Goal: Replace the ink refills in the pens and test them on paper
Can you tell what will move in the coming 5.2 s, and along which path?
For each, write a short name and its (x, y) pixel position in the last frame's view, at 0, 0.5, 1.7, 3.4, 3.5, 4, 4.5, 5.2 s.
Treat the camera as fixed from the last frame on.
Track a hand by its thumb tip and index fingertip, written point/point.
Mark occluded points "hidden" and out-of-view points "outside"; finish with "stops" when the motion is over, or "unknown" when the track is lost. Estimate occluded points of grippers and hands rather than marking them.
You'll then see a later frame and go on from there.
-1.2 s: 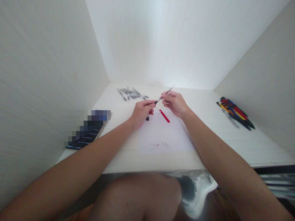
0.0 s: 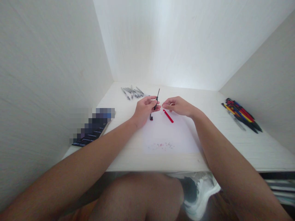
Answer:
thin ink refill: (158, 95) (157, 94) (156, 94) (151, 95) (152, 95) (159, 97) stops
black pen grip section: (156, 103) (155, 103) (154, 103) (148, 104) (149, 104) (154, 104) (153, 104) (151, 103)
red pen barrel: (168, 116) (169, 117) (171, 117) (183, 110) (179, 109) (173, 108) (172, 102) (160, 105)
left hand: (157, 100)/(156, 98) (156, 101)/(155, 98) (155, 101)/(155, 98) (149, 99)/(153, 99) (152, 99)/(154, 100) (162, 105)/(163, 104) (162, 105)/(161, 107) (160, 106)/(159, 105)
right hand: (163, 107)/(163, 109) (164, 116)/(161, 115) (168, 113)/(162, 115) (182, 110)/(186, 113) (178, 109)/(182, 113) (169, 108)/(179, 108) (172, 94)/(178, 103) (157, 107)/(155, 109)

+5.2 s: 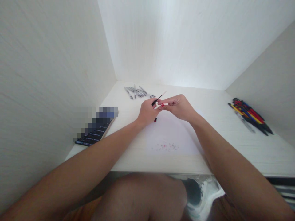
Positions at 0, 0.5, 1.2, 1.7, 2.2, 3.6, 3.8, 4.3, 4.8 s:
thin ink refill: (160, 97) (159, 97) (163, 100) (165, 104) (166, 107) (162, 102) (160, 99) (159, 98) (161, 97)
black pen grip section: (154, 103) (154, 102) (157, 104) (159, 108) (160, 109) (158, 106) (156, 104) stops
red pen barrel: (163, 105) (164, 105) (161, 98) (168, 102) (170, 107) (168, 101) (166, 98) (166, 94) (171, 96)
left hand: (164, 106)/(162, 105) (161, 107)/(162, 105) (162, 103)/(161, 107) (168, 105)/(161, 114) (168, 108)/(165, 115) (166, 102)/(162, 112) (165, 99)/(161, 110) (163, 98)/(161, 108) (159, 100)/(164, 103)
right hand: (160, 107)/(159, 108) (158, 108)/(158, 109) (185, 87)/(175, 93) (176, 95)/(172, 94) (168, 97)/(165, 98) (183, 80)/(163, 90) (170, 88)/(165, 90) (165, 95)/(169, 92) (170, 92)/(171, 92)

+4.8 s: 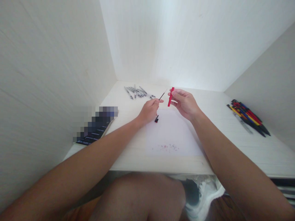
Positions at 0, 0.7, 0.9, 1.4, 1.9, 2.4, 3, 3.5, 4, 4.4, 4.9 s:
red pen barrel: (171, 97) (176, 100) (174, 100) (171, 103) (172, 102) (172, 101) (173, 101) (173, 102) (172, 102) (173, 103) (172, 107)
left hand: (158, 101)/(163, 104) (157, 99)/(161, 100) (158, 100)/(161, 100) (163, 104)/(159, 103) (162, 100)/(162, 104) (157, 100)/(157, 99) (157, 95)/(159, 100) (157, 96)/(157, 105) (156, 96)/(155, 109) stops
right hand: (170, 93)/(171, 93) (172, 98)/(172, 97) (171, 101)/(170, 99) (168, 105)/(166, 104) (167, 104)/(167, 103) (167, 104)/(167, 102) (168, 102)/(168, 101) (167, 104)/(167, 103) (165, 104)/(166, 104) (166, 104)/(166, 105) (167, 104)/(170, 111)

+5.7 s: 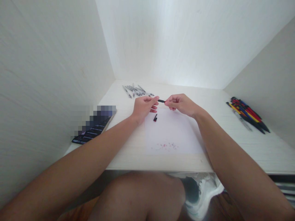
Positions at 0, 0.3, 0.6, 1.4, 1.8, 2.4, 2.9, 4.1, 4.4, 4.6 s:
left hand: (159, 97)/(157, 102) (158, 96)/(155, 102) (158, 98)/(157, 101) (155, 97)/(151, 106) (156, 102)/(155, 106) (156, 101)/(154, 109) (158, 101)/(157, 109) (160, 105)/(158, 110) (162, 106)/(161, 105) (162, 105)/(161, 107)
right hand: (164, 104)/(167, 107) (163, 104)/(167, 109) (164, 105)/(168, 111) (164, 105)/(168, 110) (165, 106)/(169, 111) (165, 106)/(167, 110) (168, 107)/(168, 108) (168, 108)/(170, 112) (168, 106)/(168, 107) (167, 106)/(168, 106)

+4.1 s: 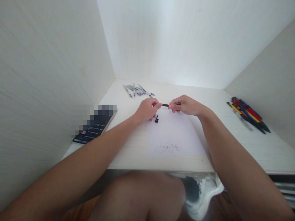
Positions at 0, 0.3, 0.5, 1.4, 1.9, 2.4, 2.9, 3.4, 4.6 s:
black pen grip section: (163, 105) (162, 102) (162, 102) (161, 102) (163, 103) (164, 104) (159, 96) (140, 89) (140, 93)
red pen barrel: (176, 106) (175, 102) (175, 101) (174, 100) (175, 103) (176, 104) (173, 100) (155, 92) (154, 99)
black pen clip cap: (157, 120) (157, 120) (157, 120) (157, 120) (157, 120) (157, 120) (157, 120) (157, 120) (161, 106)
left hand: (160, 105)/(159, 109) (163, 106)/(162, 105) (163, 104)/(162, 107) (161, 96)/(157, 109) (162, 100)/(156, 109) (165, 101)/(154, 109) (165, 96)/(161, 103) (147, 84)/(147, 89) (144, 90)/(145, 94)
right hand: (169, 108)/(170, 112) (169, 106)/(169, 107) (168, 105)/(169, 106) (166, 104)/(167, 104) (166, 106)/(168, 107) (170, 107)/(172, 111) (166, 101)/(168, 106) (159, 108)/(166, 108) (161, 108)/(165, 104)

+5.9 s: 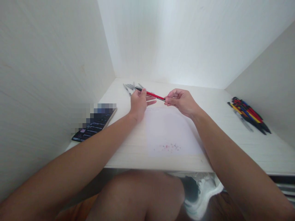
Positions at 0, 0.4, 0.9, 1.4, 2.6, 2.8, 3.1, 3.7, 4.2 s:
black pen grip section: (141, 90) (148, 95) (149, 92) (158, 94) (166, 105) (166, 101) (167, 106) (165, 107) (165, 107)
red pen barrel: (156, 96) (161, 95) (167, 90) (176, 90) (181, 97) (184, 97) (182, 100) (179, 101) (178, 101)
black pen clip cap: (165, 100) (168, 96) (180, 89) (188, 87) (190, 92) (194, 95) (192, 95) (189, 96) (188, 96)
left hand: (146, 88)/(147, 92) (152, 93)/(155, 93) (156, 89)/(159, 91) (167, 94)/(165, 92) (166, 124)/(158, 106) (166, 122)/(159, 108) stops
right hand: (164, 100)/(169, 98) (170, 92)/(164, 92) (181, 78)/(173, 86) (191, 75)/(175, 84) (165, 100)/(164, 104) (167, 99)/(165, 101) (164, 105)/(165, 107) (164, 106)/(165, 109) (164, 106)/(165, 110)

